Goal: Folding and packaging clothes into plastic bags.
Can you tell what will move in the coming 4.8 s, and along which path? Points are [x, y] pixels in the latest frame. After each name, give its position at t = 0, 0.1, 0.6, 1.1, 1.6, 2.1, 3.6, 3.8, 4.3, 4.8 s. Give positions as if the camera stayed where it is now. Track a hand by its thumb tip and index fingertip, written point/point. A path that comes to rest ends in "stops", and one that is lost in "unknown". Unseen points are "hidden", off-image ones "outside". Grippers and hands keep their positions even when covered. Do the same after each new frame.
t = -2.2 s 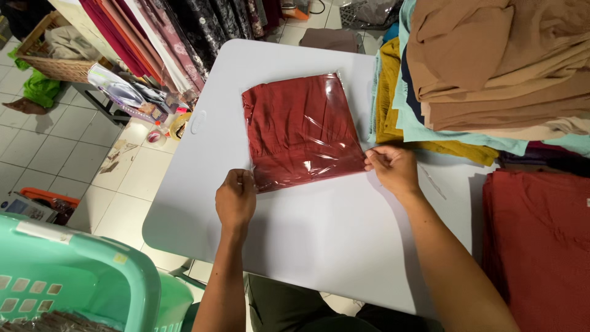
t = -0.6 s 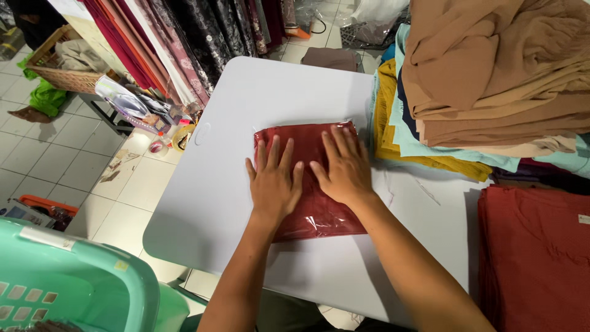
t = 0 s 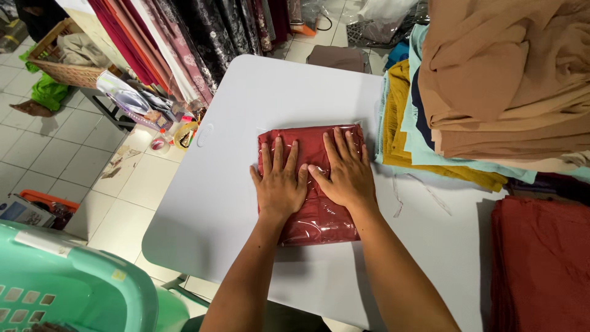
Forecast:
red shirt packed in clear plastic: [311, 184] [311, 185] [312, 184] [312, 186] [315, 189] [320, 190] [321, 188] [322, 186] [298, 177] [302, 181]
left hand: [304, 166]/[296, 144] [305, 165]/[296, 144] [304, 167]/[296, 147] [304, 168]/[296, 147] [302, 171]/[287, 141] [240, 178]/[239, 169] [248, 173]/[242, 165] [194, 181]/[211, 171] [204, 175]/[217, 174] [249, 177]/[239, 167]
right hand: [309, 170]/[325, 136] [310, 170]/[325, 136] [310, 169]/[323, 138] [311, 170]/[324, 139] [325, 165]/[330, 141] [284, 192]/[285, 174] [295, 197]/[306, 162] [254, 202]/[278, 191] [280, 146]/[287, 156] [336, 179]/[354, 160]

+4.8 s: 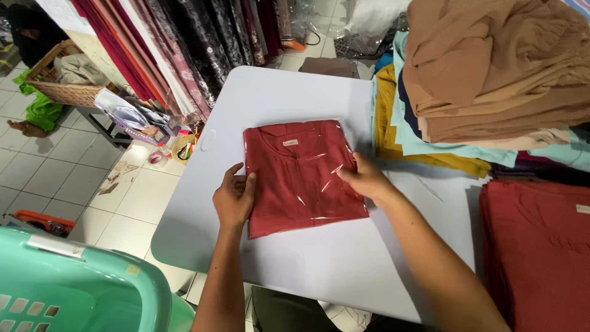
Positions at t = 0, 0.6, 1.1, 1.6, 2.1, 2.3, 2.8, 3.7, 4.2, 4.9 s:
red shirt packed in clear plastic: [302, 176] [310, 181] [307, 177] [314, 191] [308, 197] [313, 198] [302, 193] [158, 291] outside outside
left hand: [252, 173]/[242, 166] [299, 156]/[290, 137] [301, 160]/[290, 144] [316, 175]/[284, 162] [289, 190]/[263, 194] [305, 215]/[276, 165] [273, 227]/[251, 251] outside outside outside
right hand: [334, 171]/[350, 155] [316, 147]/[326, 121] [306, 154]/[317, 131] [309, 171]/[301, 138] [339, 179]/[346, 164] [341, 203]/[358, 190] [320, 152]/[332, 138] [196, 203]/[208, 200] outside/[28, 328] outside

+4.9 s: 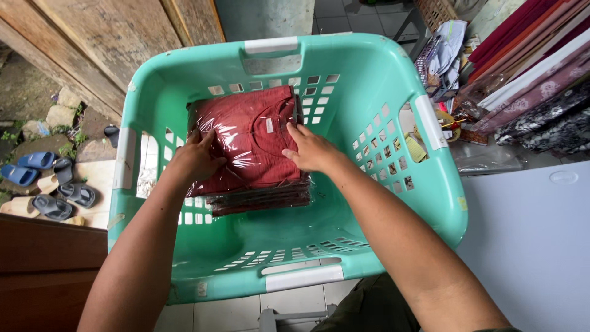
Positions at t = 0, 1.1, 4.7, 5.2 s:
left hand: [225, 160]/[212, 131] outside unknown
right hand: [285, 152]/[288, 124] outside outside outside

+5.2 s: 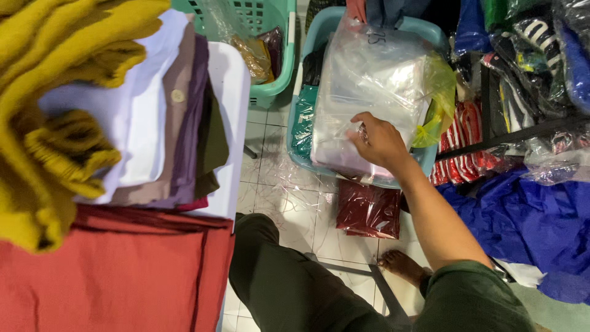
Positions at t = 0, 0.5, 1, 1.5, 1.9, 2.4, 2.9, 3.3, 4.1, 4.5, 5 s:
empty clear plastic bag: [363, 124] outside hidden outside outside outside outside outside outside outside outside
right hand: [350, 134]/[355, 123] [326, 175]/[314, 170] unknown

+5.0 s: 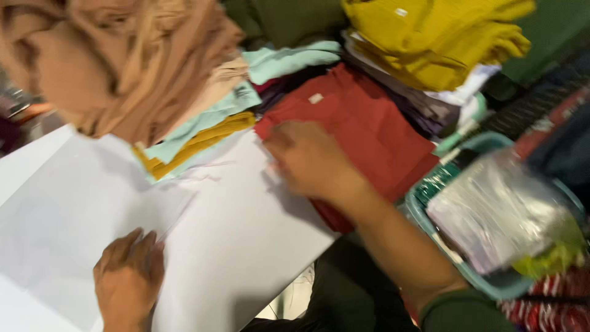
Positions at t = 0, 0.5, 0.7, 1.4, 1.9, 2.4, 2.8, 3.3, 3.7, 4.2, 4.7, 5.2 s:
empty clear plastic bag: [83, 221] [11, 271] stops
folded red shirt: [355, 138] [355, 138] [339, 146] [300, 159] [224, 241] [240, 247] [242, 249] [240, 247] [243, 250] [196, 249] stops
left hand: [156, 245]/[151, 234] [156, 246]/[138, 240] [163, 250]/[143, 239] [115, 252]/[101, 251] [88, 262]/[77, 258] [129, 253]/[131, 245] [138, 250]/[138, 247] [137, 249]/[137, 245] [144, 246]/[141, 245] [71, 265]/[63, 267] [79, 262]/[52, 263] [84, 262]/[63, 264]
right hand: [270, 167]/[272, 149] [379, 196]/[362, 171] [370, 173]/[357, 172] [289, 206]/[279, 180] [227, 283]/[207, 291] [266, 283]/[238, 285] [214, 246]/[205, 232] [183, 233]/[143, 215] [217, 179]/[216, 166] [162, 189]/[150, 168] [191, 189]/[200, 172] [190, 189]/[201, 175]

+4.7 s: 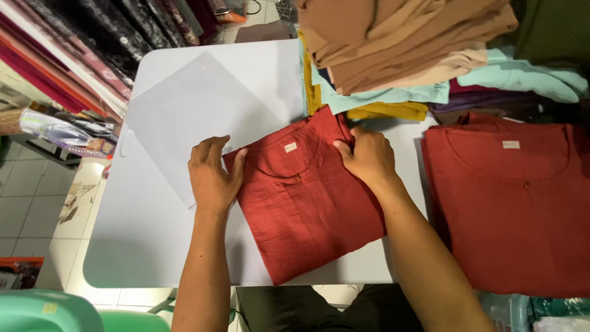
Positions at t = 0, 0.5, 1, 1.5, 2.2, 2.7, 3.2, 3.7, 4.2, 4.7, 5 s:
empty clear plastic bag: [203, 124] [203, 124] [203, 124] [203, 124] [203, 124] [203, 124] [203, 124] [209, 126] [209, 124] [208, 125] [222, 116]
folded red shirt: [307, 196] [309, 196] [308, 196] [315, 202] [313, 198] [324, 186] [325, 187] [323, 185] [316, 183] [318, 181] [315, 178]
left hand: [243, 150]/[229, 140] [244, 152]/[232, 144] [234, 152]/[221, 156] [265, 193]/[242, 196] [286, 168]/[269, 161] [299, 151]/[316, 157] [359, 213]/[317, 136] [242, 181]/[236, 171] [230, 171]/[220, 156] [224, 178]/[224, 177] [217, 167]/[218, 166]
right hand: [339, 146]/[352, 137] [340, 146]/[352, 139] [338, 144]/[353, 142] [344, 158]/[355, 158] [324, 173]/[323, 146] [309, 189]/[332, 157] [318, 181]/[326, 149] [317, 176]/[323, 146] [312, 178]/[313, 143] stops

